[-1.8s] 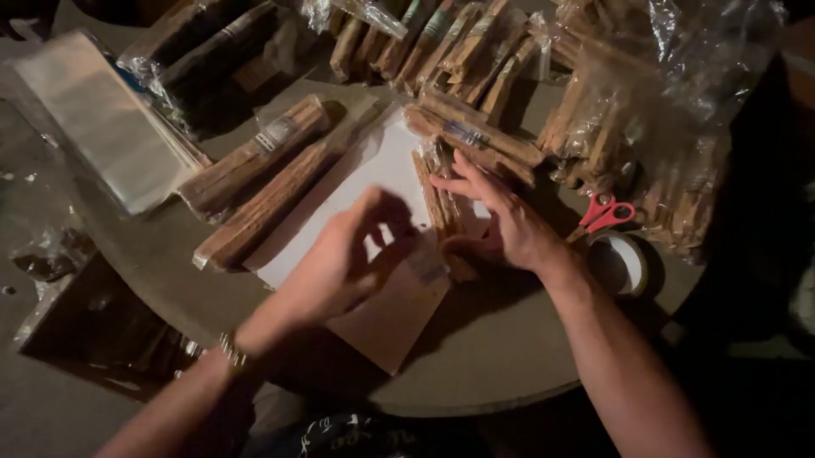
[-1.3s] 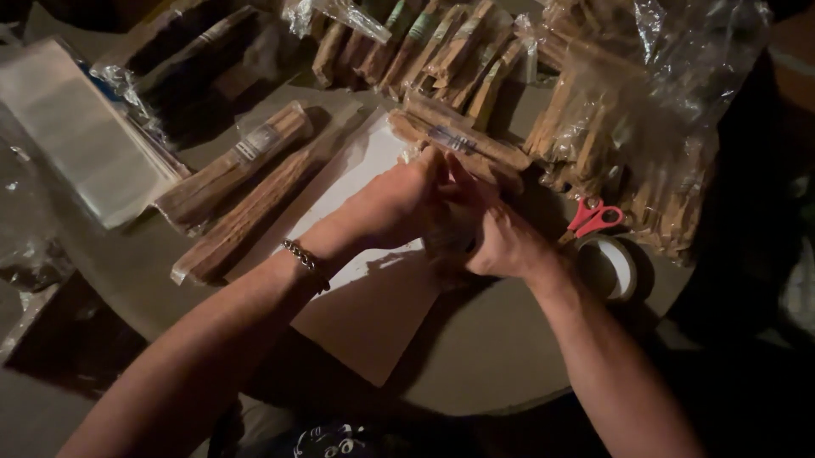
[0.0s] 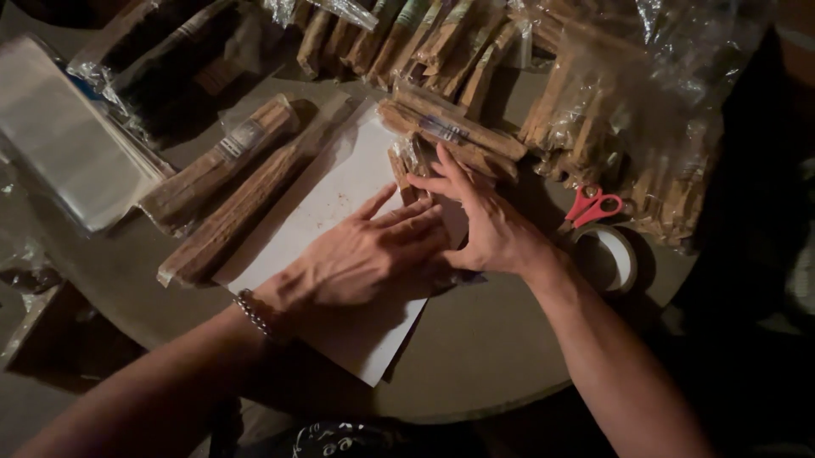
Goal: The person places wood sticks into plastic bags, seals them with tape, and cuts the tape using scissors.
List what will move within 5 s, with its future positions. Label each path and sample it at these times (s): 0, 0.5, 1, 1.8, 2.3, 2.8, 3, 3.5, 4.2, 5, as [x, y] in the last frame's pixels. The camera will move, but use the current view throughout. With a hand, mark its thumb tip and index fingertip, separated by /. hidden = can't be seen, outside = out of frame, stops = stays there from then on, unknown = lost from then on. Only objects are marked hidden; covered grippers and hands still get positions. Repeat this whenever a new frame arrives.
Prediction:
short bagged bundle of wood sticks: [424, 201] [422, 206] [422, 202] [427, 211] [427, 211] [405, 196] [395, 133] [387, 123] [392, 187] [385, 216]
small printed label: hidden [423, 211] [427, 216] [433, 224] [433, 224] [414, 212] [410, 212] [401, 212] [388, 213] [373, 237]
left hand: [407, 269]/[443, 243] [413, 293]/[451, 258] [435, 240]/[425, 233] [415, 249]/[406, 208] [297, 234]/[270, 184] [344, 194]/[325, 159] [413, 155]/[400, 178] [395, 145]/[380, 152] [401, 204]/[404, 179] [393, 237]/[404, 207]
right hand: [431, 258]/[437, 143] [430, 256]/[444, 144] [432, 222]/[415, 180] [454, 234]/[445, 181] [447, 224]/[476, 204] [378, 226]/[415, 244] [392, 175]/[394, 171] [369, 170]/[374, 174] [445, 134]/[437, 103] [454, 136]/[439, 126]

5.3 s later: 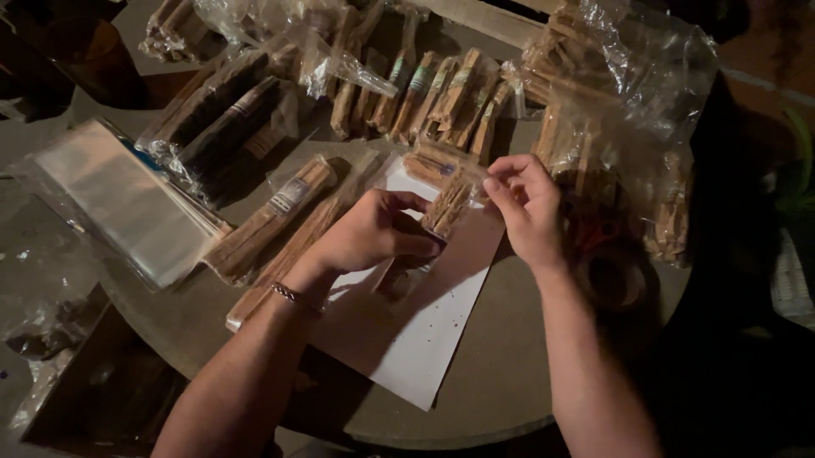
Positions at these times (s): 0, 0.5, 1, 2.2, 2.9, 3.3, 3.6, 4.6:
short bagged bundle of wood sticks: [433, 232] [429, 212] [434, 203] [412, 261] [410, 262] [402, 261] stops
small printed label: [423, 248] hidden hidden [407, 271] [407, 275] [397, 273] stops
left hand: [441, 251]/[441, 225] [439, 233]/[436, 206] [446, 230]/[434, 199] [436, 270]/[439, 248] [440, 277]/[426, 268] [442, 268]/[412, 264] [439, 278]/[407, 268] [440, 274]/[430, 265]
right hand: [489, 179]/[493, 170] [453, 199]/[459, 196] [456, 195]/[457, 199] [456, 211]/[460, 217] [456, 224]/[449, 213] [446, 236]/[442, 233] [438, 238]/[441, 236] [434, 253]/[438, 248]

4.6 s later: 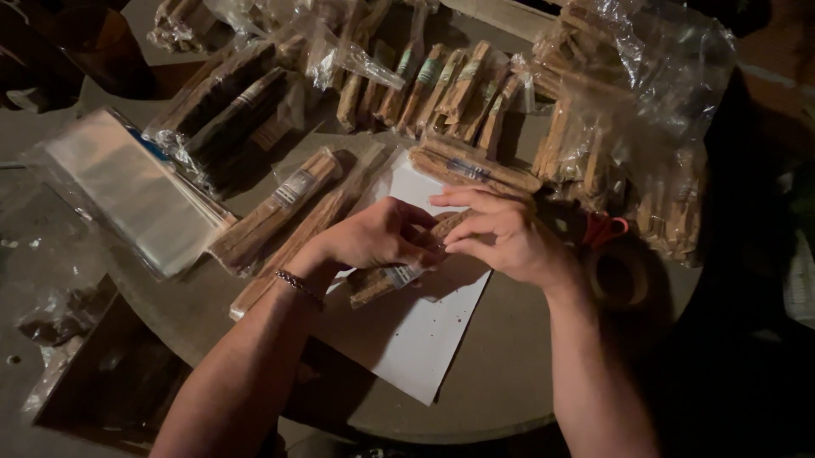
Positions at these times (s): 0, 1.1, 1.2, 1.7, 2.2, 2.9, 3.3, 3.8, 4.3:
short bagged bundle of wood sticks: [410, 258] [443, 220] [445, 218] [462, 214] [436, 230] [107, 278] [201, 178] [277, 192] [264, 197]
small printed label: [402, 271] [434, 236] [436, 231] [455, 224] [439, 248] hidden hidden [275, 203] [261, 200]
long clear plastic bag with label: [309, 225] [309, 225] [309, 225] [309, 225] [309, 225] [309, 225] [309, 225] [309, 225] [313, 242]
left hand: [446, 268]/[437, 260] [445, 248]/[444, 223] [441, 250]/[446, 222] [449, 251]/[448, 199] [450, 216]/[448, 204] [110, 284]/[130, 268] [196, 193]/[193, 148] [286, 246]/[274, 245] [268, 277]/[274, 258]
right hand: [441, 247]/[445, 243] [468, 182]/[468, 191] [483, 185]/[485, 196] [494, 164]/[498, 179] [482, 164]/[474, 154] [475, 180]/[480, 217] [453, 195]/[462, 230] [453, 195]/[455, 217] [448, 199]/[450, 222]

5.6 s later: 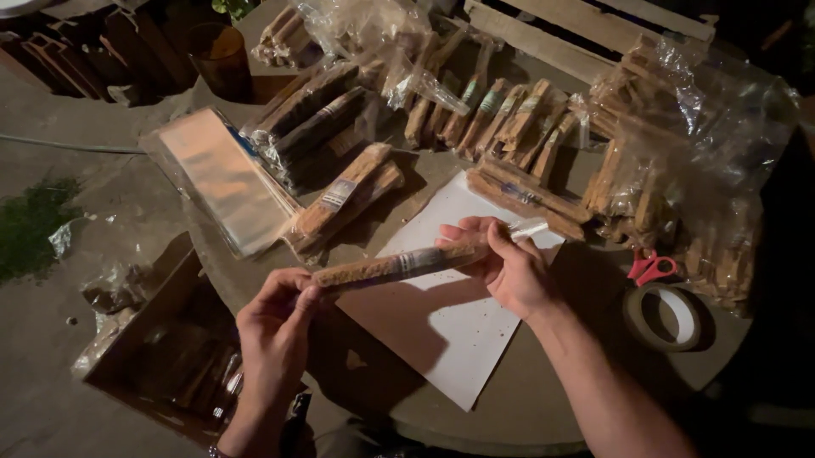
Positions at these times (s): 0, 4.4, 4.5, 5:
long clear plastic bag with label: [420, 261] [286, 315] [291, 320] [307, 316]
thin wood stick: hidden [461, 261] [458, 260] [473, 232]
left hand: [316, 287]/[317, 293] [149, 292]/[168, 312] [150, 294]/[165, 293] [184, 287]/[182, 294]
right hand: [489, 224]/[461, 225] [487, 274]/[480, 255] [481, 271]/[472, 254] [488, 237]/[479, 228]

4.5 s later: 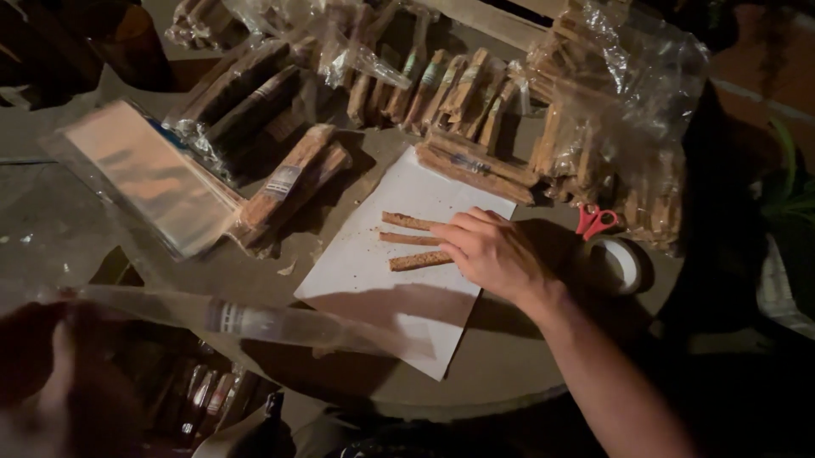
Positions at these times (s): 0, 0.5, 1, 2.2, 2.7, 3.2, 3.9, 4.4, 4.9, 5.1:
long clear plastic bag with label: [252, 323] [269, 317] [274, 326] [293, 318] [298, 314] [320, 292] [371, 277] [444, 208] [515, 134] [529, 136]
thin wood stick: [420, 240] [433, 210] [426, 211] [437, 223] [437, 223] [448, 224] stops
brown wood stick: [427, 225] [427, 225] [427, 225] [427, 225] [439, 232] [449, 233] stops
rough speckled wood stick: [436, 258] [436, 258] [436, 258] [436, 258] [443, 243] stops
left hand: [83, 317]/[102, 313] [123, 304]/[122, 313] [129, 314]/[94, 316] [158, 296]/[128, 303] [165, 294]/[138, 301] [173, 283]/[150, 286] [228, 314]/[219, 285] [376, 264]/[373, 247] [456, 196]/[448, 206] [465, 189]/[462, 196]
right hand: [444, 248]/[434, 233] [448, 214]/[438, 206] [435, 211]/[428, 206] [442, 218]/[435, 220] [455, 258]/[442, 203] [471, 327]/[421, 252] [508, 249]/[508, 231] [511, 161]/[510, 112] [454, 169]/[452, 135] [494, 148]/[489, 135]

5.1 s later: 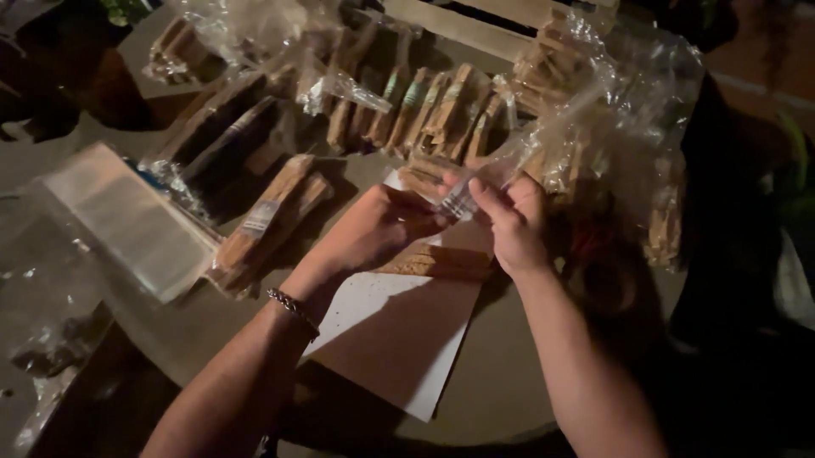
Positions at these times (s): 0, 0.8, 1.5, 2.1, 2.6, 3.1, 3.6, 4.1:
long clear plastic bag with label: [503, 165] [462, 207] [357, 98] [331, 148] stops
plain clear plastic bag: hidden hidden hidden hidden [132, 249] [210, 323] [290, 359] [351, 366]
left hand: [439, 225]/[438, 230] [431, 244]/[433, 244] [359, 167]/[337, 143] [244, 237]/[227, 210] [154, 291]/[159, 294] [190, 314]/[195, 310] [136, 384]/[132, 362] [191, 382]/[207, 380]
right hand: [469, 178]/[464, 163] [548, 155]/[513, 131] [556, 155]/[540, 164] [482, 187]/[483, 220] [459, 255]/[458, 270] [339, 346]/[327, 280] [397, 338]/[387, 337] [480, 329]/[479, 355]

